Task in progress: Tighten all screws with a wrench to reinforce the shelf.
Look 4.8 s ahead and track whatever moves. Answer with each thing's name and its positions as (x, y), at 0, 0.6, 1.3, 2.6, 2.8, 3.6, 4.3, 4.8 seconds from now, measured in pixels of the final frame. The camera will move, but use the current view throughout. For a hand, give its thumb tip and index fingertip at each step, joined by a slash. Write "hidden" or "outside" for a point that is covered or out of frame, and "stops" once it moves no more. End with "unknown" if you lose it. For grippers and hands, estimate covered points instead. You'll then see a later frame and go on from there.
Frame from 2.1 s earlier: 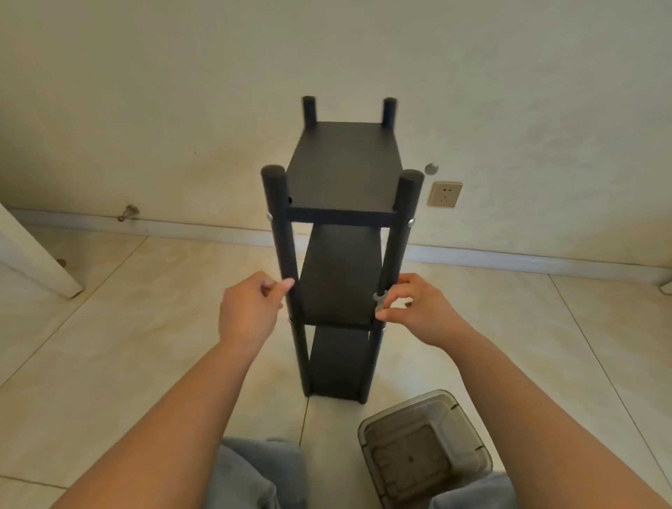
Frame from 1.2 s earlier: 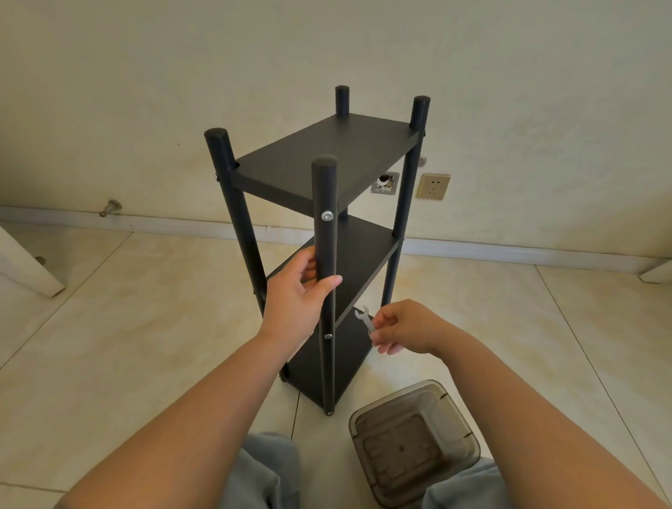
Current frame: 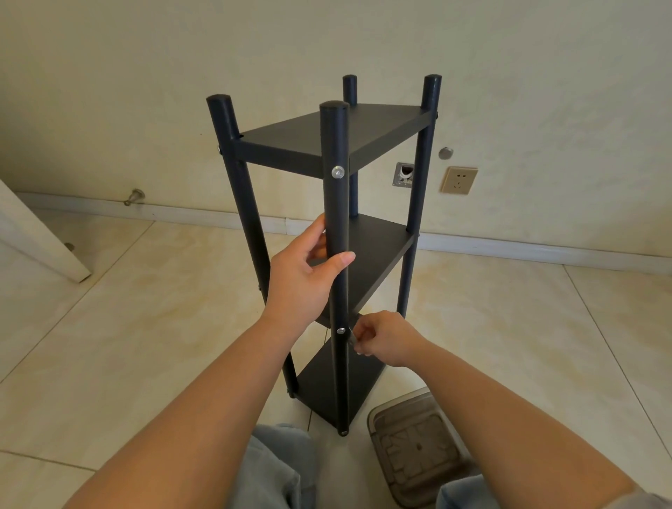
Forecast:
black three-tier shelf: (338, 255) (336, 254) (346, 264) (374, 265) (374, 265) (365, 250) (344, 251) (335, 248)
small silver wrench: (354, 339) (355, 334) (401, 279) (421, 371) (435, 373) (477, 345) (416, 304) (405, 312)
left hand: (352, 252)/(334, 213) (353, 250)/(334, 212) (388, 296)/(377, 258) (361, 266)/(358, 258) (456, 298)/(447, 266) (443, 270)/(434, 246) (389, 249)/(376, 223) (381, 247)/(368, 222)
right hand: (358, 344)/(350, 339) (361, 335)/(351, 333) (382, 284)/(375, 285) (429, 394)/(435, 399) (434, 388)/(441, 395) (457, 352)/(452, 352) (410, 297)/(398, 299) (394, 314)/(386, 313)

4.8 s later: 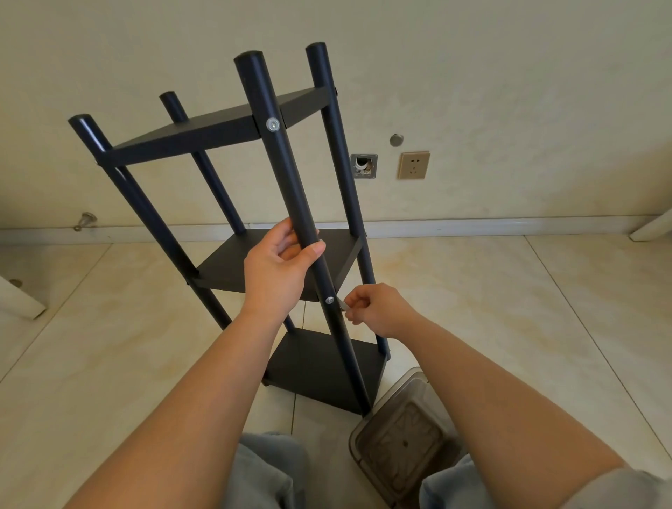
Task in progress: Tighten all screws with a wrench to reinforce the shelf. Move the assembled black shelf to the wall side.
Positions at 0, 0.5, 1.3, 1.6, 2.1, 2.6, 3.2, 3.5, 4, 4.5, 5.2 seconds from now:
black three-tier shelf: (275, 250) (274, 251) (308, 263) (333, 261) (337, 271) (333, 269) (336, 268) (338, 260) (362, 212) (365, 184) outside
small silver wrench: (343, 306) (343, 297) (418, 285) (439, 285) (451, 344) (401, 439) (401, 439) (401, 439) hidden hidden hidden
left hand: (320, 243)/(306, 219) (320, 243)/(306, 218) (413, 254)/(392, 231) (441, 257)/(422, 237) (431, 279)/(426, 265) (395, 312)/(404, 281) (270, 286)/(221, 290) (249, 255)/(234, 260) (291, 201)/(278, 210) (298, 192)/(279, 191) outside
right hand: (350, 308)/(342, 308) (354, 289)/(342, 294) (406, 301)/(401, 300) (419, 304)/(414, 305) (447, 350)/(455, 358) (431, 390)/(429, 395) (420, 272)/(441, 253) (430, 239)/(444, 224) (437, 198)/(450, 188) (445, 184)/(449, 184) outside

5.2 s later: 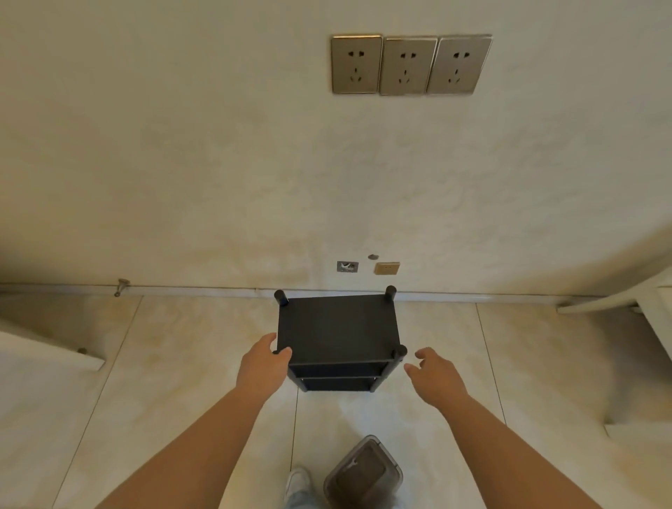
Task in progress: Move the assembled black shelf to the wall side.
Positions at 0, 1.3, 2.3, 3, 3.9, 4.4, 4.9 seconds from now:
black three-tier shelf: (339, 346) (330, 337) (147, 310) (120, 261) (59, 259) (71, 255) (80, 257)
left hand: (286, 341)/(274, 326) (273, 352)/(273, 343) (49, 325)/(61, 320) (31, 275)/(41, 270) outside (1, 270)/(19, 263) (18, 272)/(34, 261)
right hand: (408, 359)/(417, 349) (389, 348)/(386, 338) (226, 310)/(226, 299) (192, 256)/(193, 253) (108, 267)/(126, 257) (109, 266)/(127, 259) (114, 272)/(135, 263)

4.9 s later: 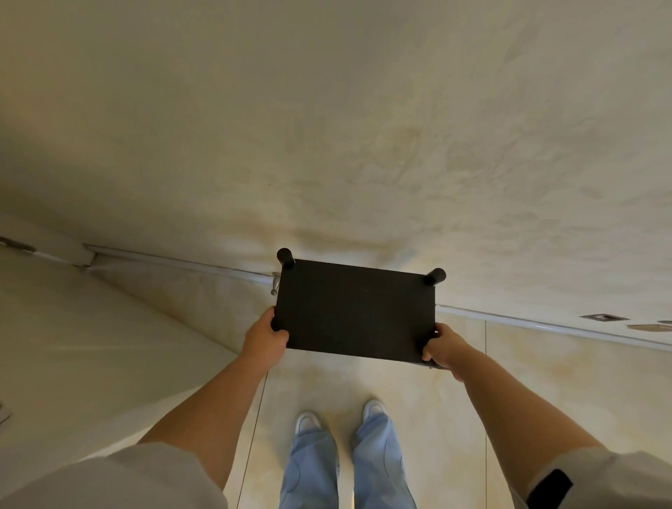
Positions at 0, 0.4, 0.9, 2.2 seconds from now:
black three-tier shelf: (355, 313) (356, 296) (343, 288) (316, 284)
left hand: (281, 334)/(286, 309) (283, 315)/(289, 295) (270, 304)/(280, 289) (256, 282)/(240, 260)
right hand: (431, 358)/(429, 329) (427, 337)/(424, 310) (411, 328)/(407, 303) (372, 313)/(374, 296)

